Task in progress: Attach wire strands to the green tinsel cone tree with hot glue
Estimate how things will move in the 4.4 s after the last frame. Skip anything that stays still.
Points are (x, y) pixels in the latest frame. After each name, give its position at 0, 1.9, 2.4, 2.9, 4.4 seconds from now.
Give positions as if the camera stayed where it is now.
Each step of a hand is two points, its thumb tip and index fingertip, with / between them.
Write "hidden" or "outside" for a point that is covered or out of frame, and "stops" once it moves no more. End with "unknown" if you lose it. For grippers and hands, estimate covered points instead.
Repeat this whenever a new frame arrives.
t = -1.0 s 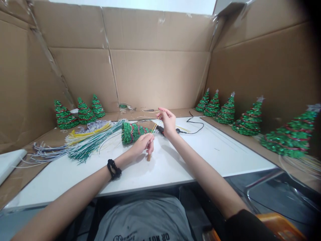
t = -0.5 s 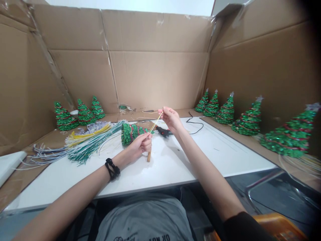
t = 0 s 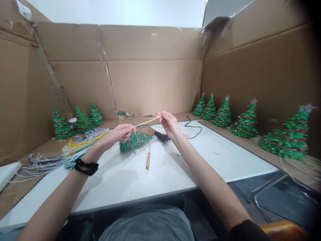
yellow wire strand: (146, 122) (164, 132) (167, 133) (166, 133) (133, 144)
left hand: (135, 127)/(134, 134) (127, 130)/(121, 135) (124, 132)/(122, 137) unknown
right hand: (161, 111)/(163, 114) (150, 123)/(149, 125) (153, 124)/(152, 125) (150, 125)/(149, 127) (134, 143)/(134, 144)

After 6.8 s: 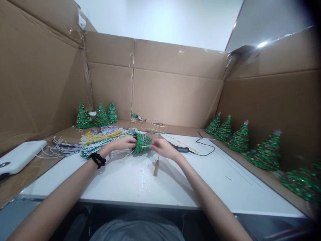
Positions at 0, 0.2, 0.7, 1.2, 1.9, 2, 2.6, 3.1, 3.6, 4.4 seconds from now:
yellow wire strand: (147, 147) (145, 146) (142, 148) (144, 145) (142, 155) (142, 155) (140, 155) stops
black hot glue gun: (179, 149) (179, 149) (179, 149) (179, 149) (179, 149) (179, 149) (179, 149) (179, 149) (172, 148) (174, 136)
left hand: (135, 146)/(131, 149) (136, 147)/(135, 150) (137, 147)/(138, 150) (138, 148)/(138, 150) (147, 144)/(143, 146) (147, 145)/(144, 146) (147, 145)/(143, 145) stops
right hand: (151, 146)/(153, 150) (149, 147)/(151, 150) (147, 147)/(148, 151) (146, 144)/(149, 149) (152, 138)/(151, 142) (152, 138)/(151, 142) (150, 139)/(148, 142) (151, 139)/(149, 144) (179, 148)/(172, 141) (170, 138)/(175, 142)

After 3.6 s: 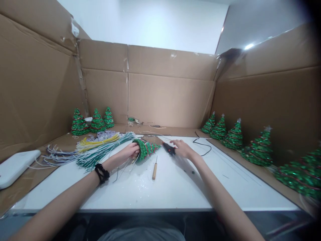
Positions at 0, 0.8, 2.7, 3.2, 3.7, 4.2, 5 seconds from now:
black hot glue gun: (170, 149) (171, 137) (175, 139) (173, 149) (175, 150) stops
left hand: (144, 147)/(137, 149) (144, 147)/(139, 149) (144, 148)/(138, 148) (143, 149)/(137, 148) (142, 150)/(137, 149) (141, 149)/(139, 149) (144, 148)/(146, 145)
right hand: (176, 149)/(169, 143) (166, 140)/(172, 143) (170, 142)/(175, 143) (180, 153)/(173, 148) (169, 145)/(163, 142) (146, 139)/(146, 143) (144, 141)/(143, 143)

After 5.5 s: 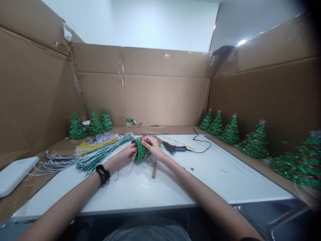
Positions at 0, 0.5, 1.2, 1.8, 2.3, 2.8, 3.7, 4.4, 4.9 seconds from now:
yellow wire strand: (134, 159) (134, 159) (133, 158) (126, 157) stops
right hand: (141, 142)/(141, 144) (141, 142)/(141, 144) (141, 142)/(142, 143) (139, 140)/(135, 139) (137, 142)/(133, 139) (137, 142)/(134, 139) (140, 139)/(135, 138) (145, 137)/(140, 139) (155, 129)/(155, 137)

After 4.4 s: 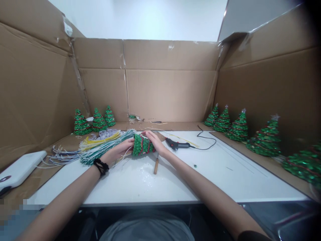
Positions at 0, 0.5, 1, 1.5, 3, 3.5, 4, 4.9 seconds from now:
wooden-handled awl: (156, 165) (156, 165) (156, 165) (156, 165) (156, 165) (156, 165) (156, 165) (159, 139)
left hand: (141, 145)/(144, 141) (141, 143)/(144, 141) (140, 144)/(143, 141) (140, 144)/(144, 141) (141, 142)/(144, 140) (141, 143)/(145, 140) (142, 144)/(146, 142) (139, 137)/(140, 143)
right hand: (146, 133)/(142, 135) (157, 125)/(157, 132) (163, 123)/(163, 129) (162, 125)/(162, 130) (162, 122)/(161, 132) (142, 141)/(146, 140) (146, 132)/(149, 141) (155, 141)/(155, 140)

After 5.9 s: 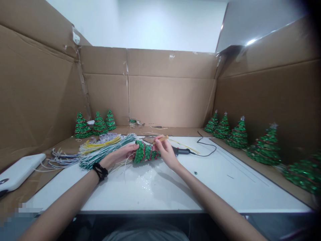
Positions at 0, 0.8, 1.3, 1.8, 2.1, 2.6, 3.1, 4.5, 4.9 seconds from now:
left hand: (141, 145)/(140, 150) (144, 149)/(144, 154) (145, 151)/(143, 155) (145, 149)/(147, 153) (145, 148)/(145, 152) (145, 150)/(145, 153) (145, 148)/(138, 155) (146, 147)/(142, 153) (146, 146)/(146, 155)

